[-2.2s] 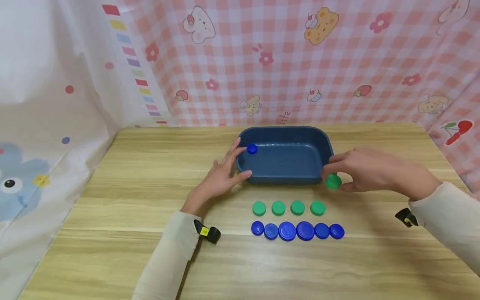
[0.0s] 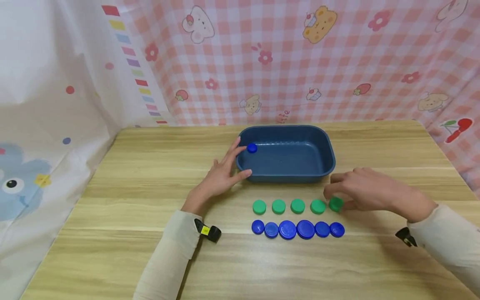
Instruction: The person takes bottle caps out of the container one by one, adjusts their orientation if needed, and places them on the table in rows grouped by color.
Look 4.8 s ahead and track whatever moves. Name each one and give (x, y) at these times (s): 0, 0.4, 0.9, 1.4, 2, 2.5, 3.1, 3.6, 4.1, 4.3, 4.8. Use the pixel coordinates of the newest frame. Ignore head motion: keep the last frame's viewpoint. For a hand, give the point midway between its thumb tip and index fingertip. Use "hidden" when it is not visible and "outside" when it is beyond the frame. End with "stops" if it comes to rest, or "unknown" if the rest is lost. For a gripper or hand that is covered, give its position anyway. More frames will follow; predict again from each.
small blue bottle cap: (252, 148) (252, 148) (252, 148) (252, 148) (252, 148) (252, 148) (262, 154) (271, 160) (273, 159) (275, 158) (290, 156)
right hand: (329, 204) (320, 194) (312, 168) (287, 152) (262, 152) (257, 151) (264, 158) (271, 162) (272, 160) (274, 161) (285, 161)

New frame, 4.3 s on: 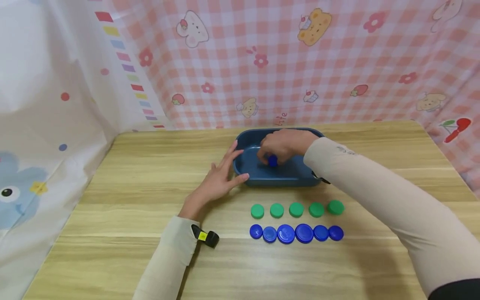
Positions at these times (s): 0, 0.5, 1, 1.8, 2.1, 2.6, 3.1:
small blue bottle cap: (272, 161) (286, 160) (317, 168) (345, 205) (349, 216) (353, 228) (351, 230)
right hand: (272, 164) (283, 164) (311, 174) (335, 208) (339, 218) (341, 230) (339, 230)

